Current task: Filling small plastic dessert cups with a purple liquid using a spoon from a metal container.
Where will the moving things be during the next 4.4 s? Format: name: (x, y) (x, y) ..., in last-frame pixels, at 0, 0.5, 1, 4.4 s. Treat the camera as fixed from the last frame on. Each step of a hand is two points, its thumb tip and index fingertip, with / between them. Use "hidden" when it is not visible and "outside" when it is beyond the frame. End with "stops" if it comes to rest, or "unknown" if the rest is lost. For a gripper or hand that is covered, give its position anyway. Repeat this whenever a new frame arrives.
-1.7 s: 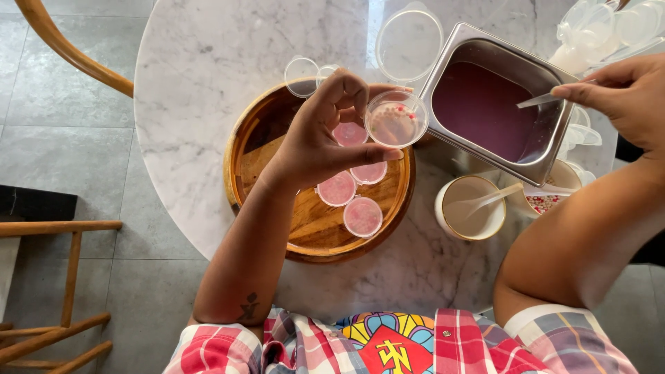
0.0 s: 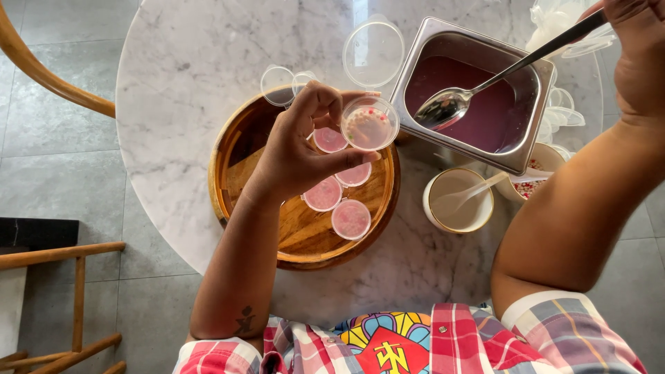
long metal spoon: hidden hidden (543, 59) (507, 70)

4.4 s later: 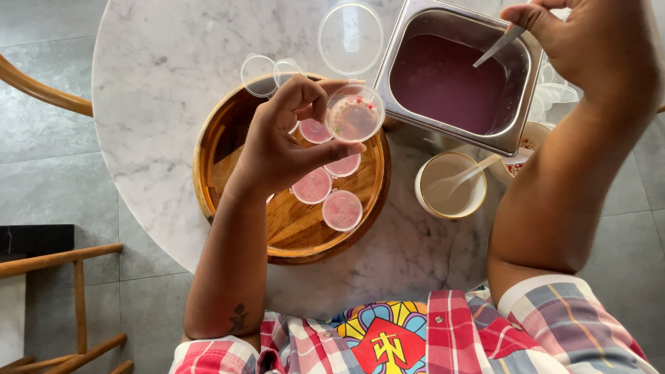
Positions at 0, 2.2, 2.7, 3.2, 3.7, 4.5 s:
long metal spoon: (497, 47) hidden (479, 31) (477, 68) (494, 69) (500, 70)

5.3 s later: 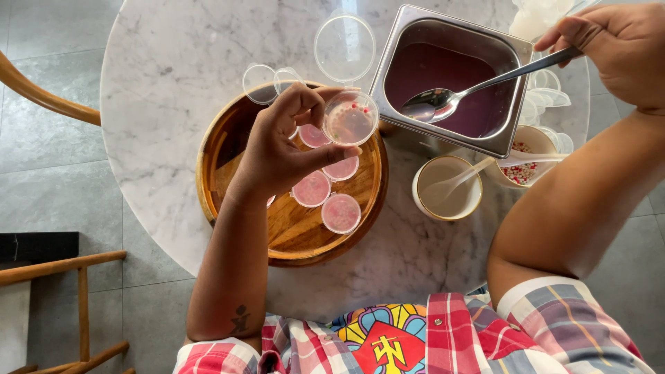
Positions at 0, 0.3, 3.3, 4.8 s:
small clear plastic cup with hinged lid: (350, 118) (350, 119) (340, 118) (326, 127)
long metal spoon: (496, 80) (498, 76) (510, 57) hidden
left hand: (354, 151)/(317, 126) (353, 152)/(316, 127) (350, 152)/(308, 126) (341, 163)/(303, 129)
right hand: (560, 13)/(558, 55) (563, 5)/(554, 39) outside/(565, 30) unknown

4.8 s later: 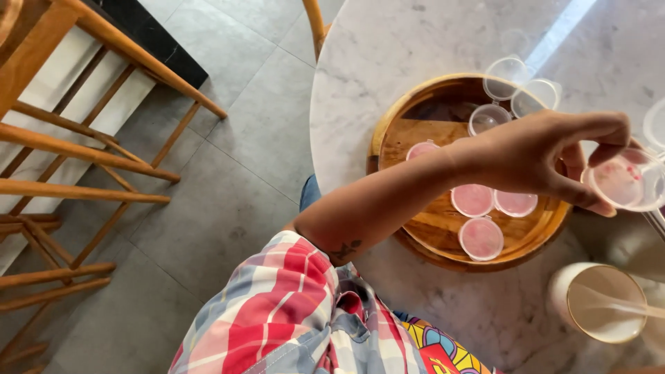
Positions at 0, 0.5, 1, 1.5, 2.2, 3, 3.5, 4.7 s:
small clear plastic cup with hinged lid: (627, 179) (614, 176) (642, 184) (660, 174) outside outside outside outside
left hand: (603, 219)/(593, 162) (601, 215)/(582, 156) (615, 216)/(624, 168) (629, 205)/(613, 156) (641, 193)/(639, 121) (646, 198)/(653, 129) (639, 200)/(652, 133) (637, 195)/(652, 128)

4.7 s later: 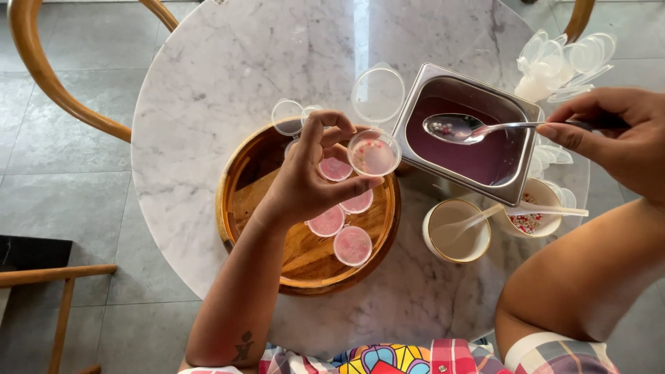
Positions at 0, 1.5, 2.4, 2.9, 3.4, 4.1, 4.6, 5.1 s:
small clear plastic cup with hinged lid: (374, 153) (368, 147) (366, 147) stops
long metal spoon: (511, 126) (442, 115) (444, 118) (484, 104) (543, 106) (516, 108) (497, 111) (487, 112)
left hand: (377, 182)/(347, 136) (374, 180)/(337, 121) (373, 178)/(335, 120) (369, 176)/(332, 118) (367, 173)/(331, 117) (367, 175)/(332, 118) stops
right hand: (542, 127)/(552, 123) (467, 113)/(484, 106) (478, 112)/(501, 98) (514, 103)/(531, 96) (575, 107)/(590, 106) (535, 108)/(551, 101) (504, 111)/(508, 99) (489, 113)/(487, 106)

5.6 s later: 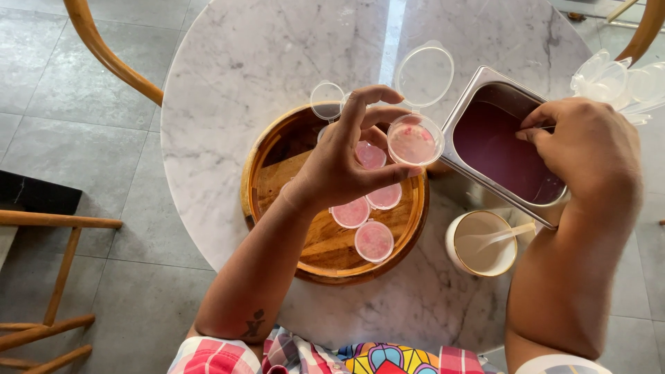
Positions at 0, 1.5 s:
long metal spoon: (539, 128) (541, 148)
right hand: (527, 131)/(524, 130) (560, 145)/(576, 139)

